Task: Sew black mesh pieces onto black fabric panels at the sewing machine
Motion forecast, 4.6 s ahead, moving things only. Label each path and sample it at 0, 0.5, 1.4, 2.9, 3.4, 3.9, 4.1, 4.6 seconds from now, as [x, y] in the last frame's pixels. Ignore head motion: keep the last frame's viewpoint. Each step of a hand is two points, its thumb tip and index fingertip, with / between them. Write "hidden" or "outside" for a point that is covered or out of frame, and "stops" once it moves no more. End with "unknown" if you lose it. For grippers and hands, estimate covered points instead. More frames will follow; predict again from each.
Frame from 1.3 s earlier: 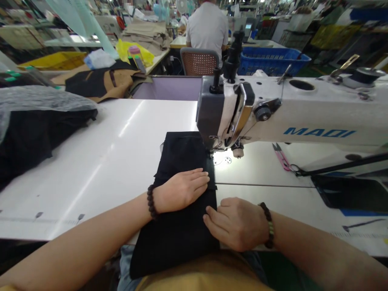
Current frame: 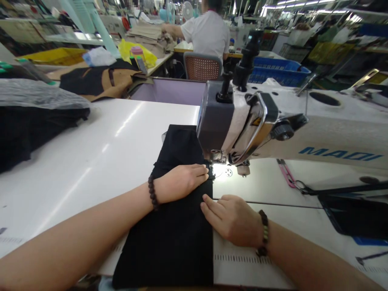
black fabric panel with mesh pocket: [173, 222] [176, 210] [224, 215] [261, 264] [233, 234] [284, 279] [239, 229] [219, 212]
left hand: [205, 183]/[209, 179] [206, 172]/[209, 171] [210, 183]/[205, 188] outside/[247, 283] outside outside [203, 236]/[211, 217] [182, 225]/[200, 212]
right hand: [211, 216]/[201, 209] [213, 198]/[204, 194] [239, 174]/[231, 179] unknown

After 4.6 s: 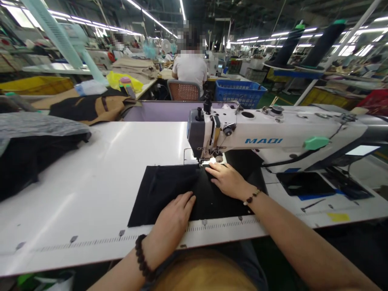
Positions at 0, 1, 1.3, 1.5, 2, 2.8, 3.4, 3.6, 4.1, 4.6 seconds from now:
black fabric panel with mesh pocket: [209, 196] [208, 194] [207, 194] [207, 194] [207, 194] [208, 192] [208, 186] [207, 182] [203, 169] [201, 164]
left hand: [183, 208]/[196, 198] [204, 221]/[207, 219] [203, 221]/[207, 220] [203, 224]/[206, 220] [203, 224]/[208, 220] [204, 221]/[211, 218] [202, 208]/[208, 205] [203, 202]/[207, 199] [201, 188]/[204, 188] [198, 176]/[202, 176]

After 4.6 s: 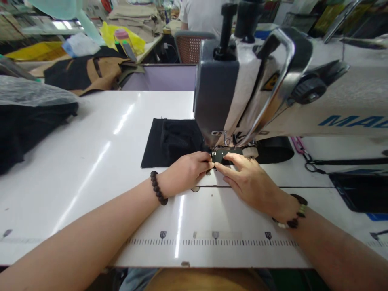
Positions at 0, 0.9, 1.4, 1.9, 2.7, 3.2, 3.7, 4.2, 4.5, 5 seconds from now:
black fabric panel with mesh pocket: [215, 152] [183, 136] [177, 146] [180, 162] [183, 162] [182, 160] [181, 152] [181, 141] [179, 136] [177, 131]
left hand: [210, 168]/[215, 168] [209, 157]/[212, 158] [182, 178]/[174, 158] [201, 226]/[216, 204] [212, 225]/[224, 215] [214, 229]/[224, 217] [212, 212]/[220, 205] [211, 188]/[218, 183] [212, 176]/[215, 174] [211, 165]/[214, 165]
right hand: [226, 173]/[215, 165] [225, 173]/[217, 164] [231, 165]/[223, 159] [237, 214]/[239, 205] [247, 264]/[224, 246] [240, 258]/[219, 243] [230, 238]/[213, 232] [222, 207]/[214, 211] [220, 192]/[213, 196] [216, 178]/[213, 183]

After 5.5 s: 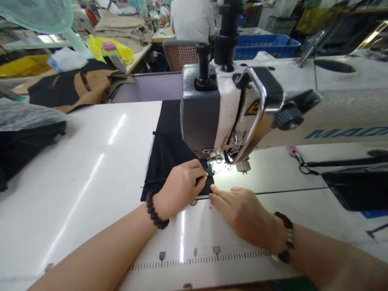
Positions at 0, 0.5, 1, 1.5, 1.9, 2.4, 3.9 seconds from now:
black fabric panel with mesh pocket: [170, 144] [171, 145] [169, 143] [170, 142] [169, 137] [168, 136] [152, 55]
left hand: [205, 176]/[207, 178] [204, 177]/[206, 181] [205, 176]/[205, 183] [204, 173]/[204, 179] [202, 165]/[204, 168] unknown
right hand: [220, 200]/[211, 203] [220, 199]/[210, 200] [220, 201]/[210, 200] [217, 199]/[212, 200] [214, 192]/[211, 188] [211, 189]/[211, 185] unknown

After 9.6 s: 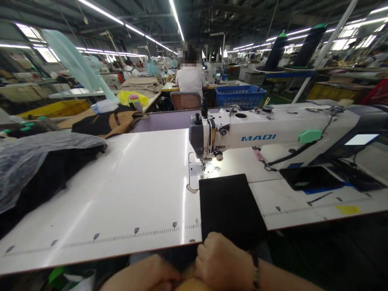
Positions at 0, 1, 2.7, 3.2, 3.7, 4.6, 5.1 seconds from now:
black fabric panel: [230, 218] [183, 216] hidden hidden [173, 220] [181, 227] [181, 227]
black mesh piece: hidden hidden hidden [69, 190] [101, 191] [173, 193] [175, 195]
left hand: [172, 280]/[181, 289] [186, 160]/[182, 160] [81, 187]/[74, 190] [80, 208]/[91, 197] unknown
right hand: [197, 272]/[205, 270] [229, 265]/[213, 261] unknown

